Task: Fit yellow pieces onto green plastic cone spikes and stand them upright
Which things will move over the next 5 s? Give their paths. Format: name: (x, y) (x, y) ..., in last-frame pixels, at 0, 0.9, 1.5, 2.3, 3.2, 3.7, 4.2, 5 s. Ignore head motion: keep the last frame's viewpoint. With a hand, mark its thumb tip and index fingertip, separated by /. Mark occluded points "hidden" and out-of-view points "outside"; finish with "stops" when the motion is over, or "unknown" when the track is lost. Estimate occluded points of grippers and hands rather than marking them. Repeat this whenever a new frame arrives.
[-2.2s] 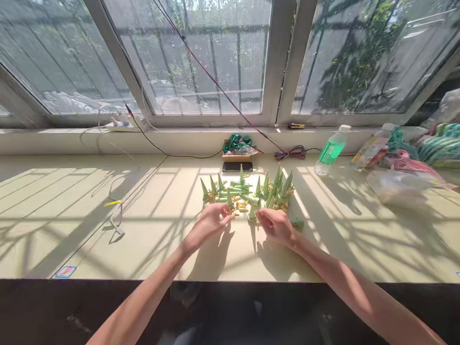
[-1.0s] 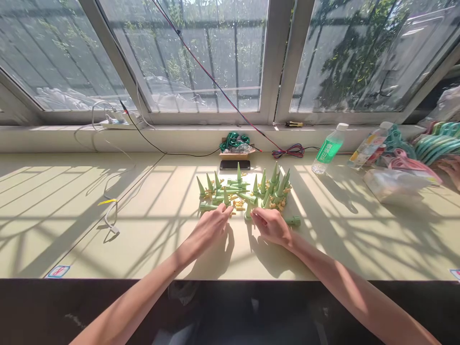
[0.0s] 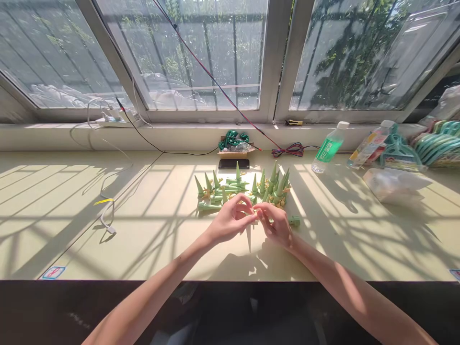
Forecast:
left hand: (260, 215)/(251, 210) (240, 196)/(238, 199) (254, 214)/(250, 210) (245, 205)/(239, 210) stops

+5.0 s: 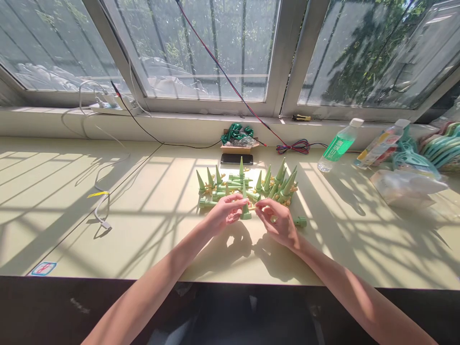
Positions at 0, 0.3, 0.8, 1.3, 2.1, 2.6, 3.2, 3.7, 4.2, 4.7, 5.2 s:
right hand: (258, 211)/(255, 209) (258, 210)/(256, 210) (258, 209)/(258, 214) (259, 209)/(257, 210) (257, 209)/(262, 221) (255, 211)/(255, 215) (254, 209)/(255, 211) (255, 210)/(256, 216) (255, 208)/(257, 217) (255, 211)/(256, 215) (256, 209)/(265, 222)

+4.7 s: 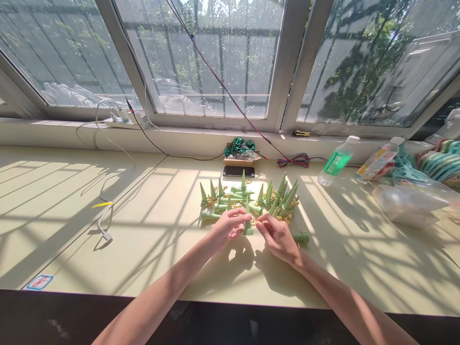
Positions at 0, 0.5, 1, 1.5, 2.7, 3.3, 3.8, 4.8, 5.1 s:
left hand: (255, 216)/(246, 220) (256, 219)/(247, 223) (255, 216)/(247, 220) (256, 218)/(247, 223) (256, 217)/(247, 223) (255, 216)/(248, 222) (258, 222)/(252, 221) (260, 226)/(254, 221) (259, 227)/(255, 221)
right hand: (258, 225)/(259, 229) (259, 222)/(269, 236) (258, 225)/(257, 227) (258, 223)/(262, 234) (258, 223)/(261, 232) (259, 222)/(259, 228) (258, 224)/(258, 229) (258, 222)/(264, 234) (259, 220)/(266, 233)

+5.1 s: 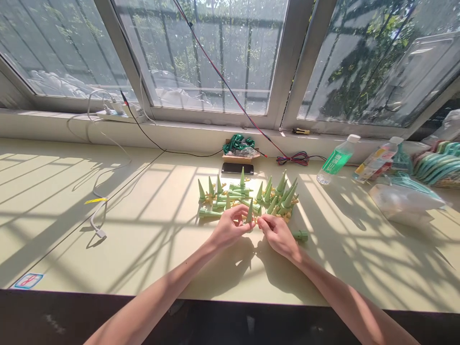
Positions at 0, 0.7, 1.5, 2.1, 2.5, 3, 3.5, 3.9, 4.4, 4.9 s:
green plastic cone spike: (249, 215) (249, 216) (252, 219) (204, 193) (193, 203) (196, 202) stops
green plastic cone spike: (228, 202) (228, 202) (228, 202) (228, 202) (228, 202) (228, 202) (228, 202) (228, 202) (229, 202) (235, 193)
small yellow plastic piece: (255, 222) (254, 220) (258, 224) (210, 200) hidden hidden hidden hidden hidden hidden
left hand: (258, 225)/(254, 219) (257, 213)/(249, 219) (258, 225)/(251, 228) (216, 195)/(212, 196) (205, 202)/(197, 207) (207, 208)/(199, 204) (211, 206)/(206, 203) (231, 204)/(229, 202) (237, 203)/(234, 206) (240, 203)/(238, 210)

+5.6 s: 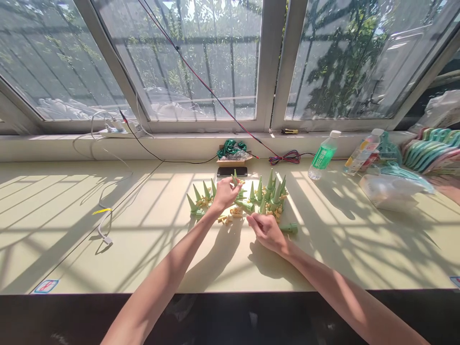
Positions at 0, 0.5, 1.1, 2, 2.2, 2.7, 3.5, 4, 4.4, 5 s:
green plastic cone spike: (236, 181) (252, 189) stops
green plastic cone spike: hidden hidden hidden hidden (234, 197) (248, 210) (245, 219) (235, 212) (223, 202) (226, 203)
left hand: (242, 185)/(241, 186) (252, 187)/(253, 184) (229, 189)/(233, 187) (229, 192)/(231, 193) (228, 190)/(230, 192) (245, 220)/(245, 213) (244, 229)/(247, 225) (238, 217)/(238, 218) (229, 205)/(228, 210) (231, 207)/(228, 210)
right hand: (249, 217)/(258, 230) (249, 217)/(258, 230) (248, 218)/(258, 230) (248, 218)/(258, 230) (249, 219)/(257, 230) (251, 214)/(249, 217) (249, 221)/(251, 229) (248, 222)/(245, 222) (245, 217)/(241, 220) (248, 223)/(239, 225)

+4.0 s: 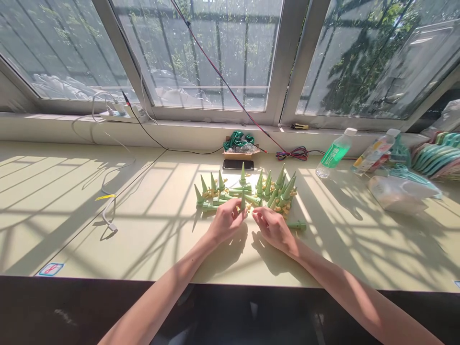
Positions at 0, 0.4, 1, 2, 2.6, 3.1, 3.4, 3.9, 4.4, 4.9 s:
green plastic cone spike: (243, 205) (231, 194) (234, 196) (233, 194) (232, 194) (232, 195) (233, 196) (234, 197) (236, 197) (236, 200)
left hand: (245, 210)/(245, 211) (237, 198)/(235, 203) (239, 200)/(236, 203) (239, 200)/(236, 202) (239, 200)/(236, 204) (241, 200)/(235, 206) (242, 201)/(236, 207) (243, 201)/(238, 208) (243, 203)/(239, 205) (246, 208)/(241, 207)
right hand: (256, 216)/(252, 215) (253, 211)/(248, 213) (254, 217)/(245, 218) (250, 216)/(245, 218) (248, 210)/(242, 211) (253, 206)/(247, 208) stops

